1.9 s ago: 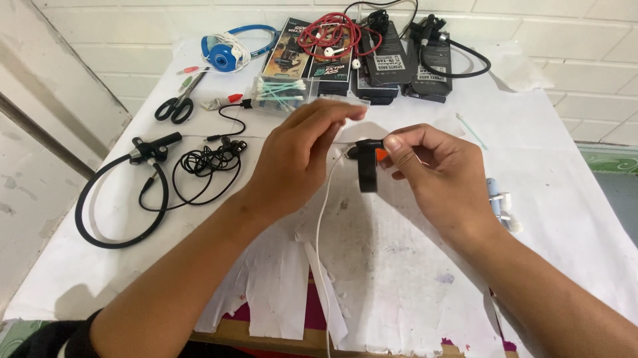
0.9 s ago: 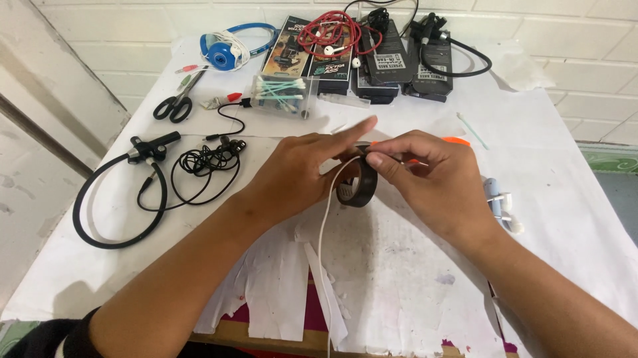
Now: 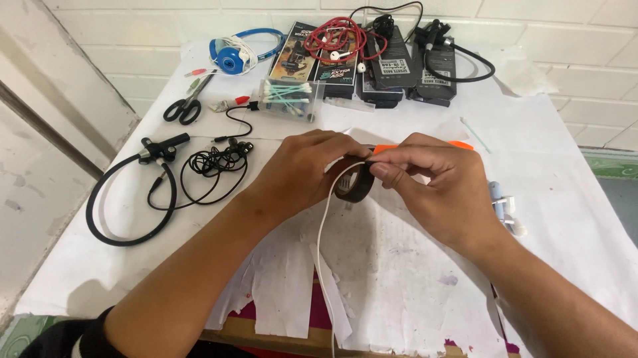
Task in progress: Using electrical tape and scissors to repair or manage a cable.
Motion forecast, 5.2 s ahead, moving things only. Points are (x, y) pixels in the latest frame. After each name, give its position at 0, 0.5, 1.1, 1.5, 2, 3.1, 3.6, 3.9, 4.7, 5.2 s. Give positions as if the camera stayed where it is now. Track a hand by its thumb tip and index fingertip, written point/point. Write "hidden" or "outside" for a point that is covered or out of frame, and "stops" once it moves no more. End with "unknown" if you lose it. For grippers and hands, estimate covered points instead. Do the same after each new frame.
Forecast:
black electrical tape roll: (354, 181) (335, 144) (339, 147) (342, 143) (348, 141) (368, 186) (364, 188) (358, 185) (361, 181) (363, 182)
white cable with black plug: (319, 249) (321, 254) (312, 262) (317, 261) (324, 261) (327, 250) (319, 247) (317, 246) (318, 246) (312, 246)
left hand: (357, 173)/(364, 154) (326, 133)/(333, 116) (329, 135)/(341, 121) (332, 140)/(343, 117) (336, 127)/(347, 113) (368, 191)/(381, 151) (369, 177)/(366, 167) (359, 174)/(368, 160) (359, 186)/(371, 155) (364, 152)/(373, 151)
right hand: (376, 172)/(367, 164) (375, 176)/(369, 170) (371, 192)/(371, 184) (370, 194)/(372, 189) (372, 197)/(359, 179) (387, 167)/(381, 151) (395, 170)/(390, 152) (401, 164)/(397, 148) (392, 164)/(394, 157) (385, 162)/(392, 159)

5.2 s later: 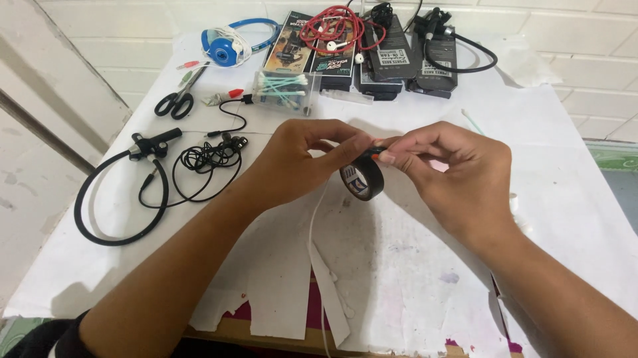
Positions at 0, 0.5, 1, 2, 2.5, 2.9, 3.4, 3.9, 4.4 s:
white cable with black plug: (310, 244) (321, 247) (329, 244) (321, 237) (316, 240) stops
left hand: (363, 148)/(372, 147) (366, 164)/(365, 156) (370, 161)/(366, 153) (365, 151)/(359, 148) (367, 153)/(362, 142) (370, 154)/(368, 150) (370, 158)/(360, 155) (372, 159)/(366, 151) (371, 160)/(368, 129)

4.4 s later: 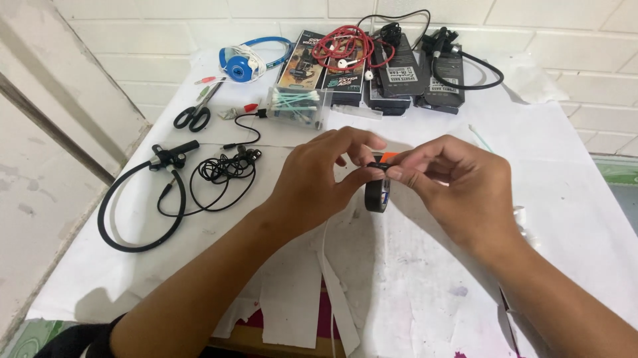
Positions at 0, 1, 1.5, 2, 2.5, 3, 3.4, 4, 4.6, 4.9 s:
black electrical tape roll: (377, 192) (388, 205) (387, 201) (383, 205) (394, 208) (386, 193) (383, 185) (382, 187) (373, 189) (366, 189)
white cable with black plug: (324, 254) (339, 255) (346, 256) (332, 255) stops
left hand: (382, 176)/(379, 146) (387, 186)/(378, 127) (382, 184)/(383, 144) (380, 184)/(387, 150) (384, 195)/(388, 158) (382, 182)/(381, 160) (381, 178)/(383, 158) (383, 179)/(385, 162) (381, 169)/(375, 166) (377, 165)/(364, 169)
right hand: (394, 176)/(403, 172) (407, 173)/(402, 166) (412, 171)/(408, 160) (406, 172)/(404, 162) (403, 173)/(402, 172) (403, 175)/(404, 172) (403, 176)/(411, 176) (404, 171)/(414, 173) (402, 174)/(412, 175) (397, 177)/(411, 175)

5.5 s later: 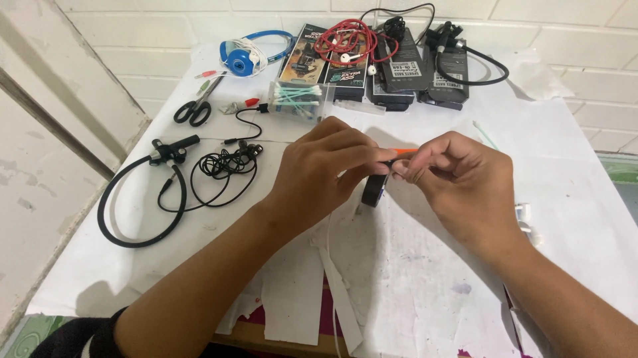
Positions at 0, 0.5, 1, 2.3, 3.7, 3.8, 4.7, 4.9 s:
black electrical tape roll: (374, 188) (372, 189) (377, 188) (376, 175) (379, 181) (379, 180) stops
white cable with black plug: (328, 249) (330, 248) (326, 248) (334, 252) (336, 239) (342, 236) (330, 237) (328, 239)
black-handled scissors: (199, 103) (199, 103) (199, 103) (199, 103) (199, 103) (199, 103) (180, 89) (173, 90)
left hand: (384, 167)/(392, 157) (384, 165)/(384, 162) (390, 174)/(392, 137) (369, 154)/(373, 145) (365, 150)/(366, 129) (293, 103)/(302, 95) (140, 105)/(162, 80) (158, 111)/(158, 75)

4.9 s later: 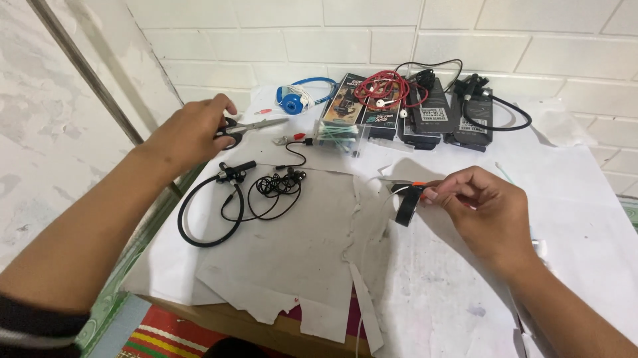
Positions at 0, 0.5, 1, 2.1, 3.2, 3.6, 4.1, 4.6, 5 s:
black electrical tape roll: (407, 206) (407, 214) (408, 218) (405, 221) (404, 219) (401, 218) (407, 220) (409, 222) (413, 225)
white cable with black plug: (360, 259) (369, 271) (365, 271) (362, 271) (359, 270) (364, 271) (367, 274) (367, 275) (370, 290)
black-handled scissors: (244, 127) (298, 183) (348, 201) (366, 201) (362, 203) (363, 202) (352, 200) (307, 195) (284, 231)
left hand: (228, 142)/(231, 115) (273, 207)/(291, 142) (329, 239)/(342, 169) (345, 236)/(364, 172) (336, 215)/(361, 180) (335, 211)/(361, 176) (323, 225)/(349, 168) (279, 208)/(303, 169) (279, 257)/(282, 206)
right hand: (431, 196)/(437, 195) (437, 197)/(443, 192) (436, 201)/(443, 194) (431, 203)/(438, 198) (431, 205)/(434, 202) (432, 203)/(435, 201) (429, 202)/(435, 198) (427, 204)/(428, 193) (429, 209)/(426, 199)

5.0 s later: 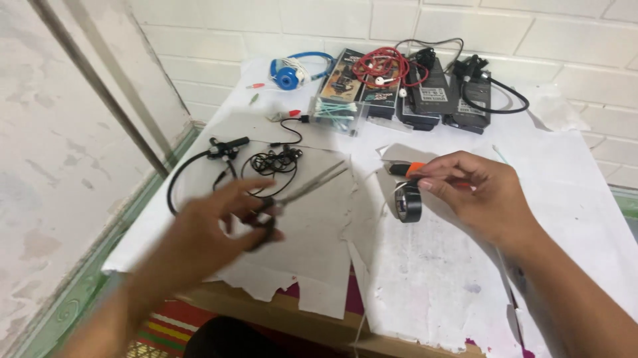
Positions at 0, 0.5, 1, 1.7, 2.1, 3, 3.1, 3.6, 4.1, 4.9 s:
black electrical tape roll: (408, 203) (407, 227) (407, 227) (407, 227) (419, 222) (418, 216) (420, 216) (433, 228) (434, 230) (437, 231)
white cable with black plug: (368, 264) (367, 331) (367, 331) (367, 331) (365, 344) (361, 341) (361, 339) (364, 346) stops
black-handled scissors: (280, 205) (459, 237) (530, 296) (582, 281) (554, 261) (516, 251) (507, 258) (510, 258) (508, 268) (488, 264)
left hand: (273, 232)/(276, 181) (432, 286)/(453, 239) (484, 351)/(493, 294) (408, 248)/(390, 198) (421, 253)/(423, 192) (397, 250)/(446, 215) (398, 250)/(447, 216) (410, 256)/(463, 222) (416, 264)/(462, 231) (422, 258)/(468, 229)
right hand: (424, 187)/(422, 178) (470, 262)/(461, 252) (517, 324)/(489, 295) (541, 318)/(537, 304) (538, 311)/(524, 289) (568, 298)/(560, 253) (555, 303)/(550, 260) (550, 285)/(542, 285) (532, 304)/(536, 297) (512, 305)/(539, 300)

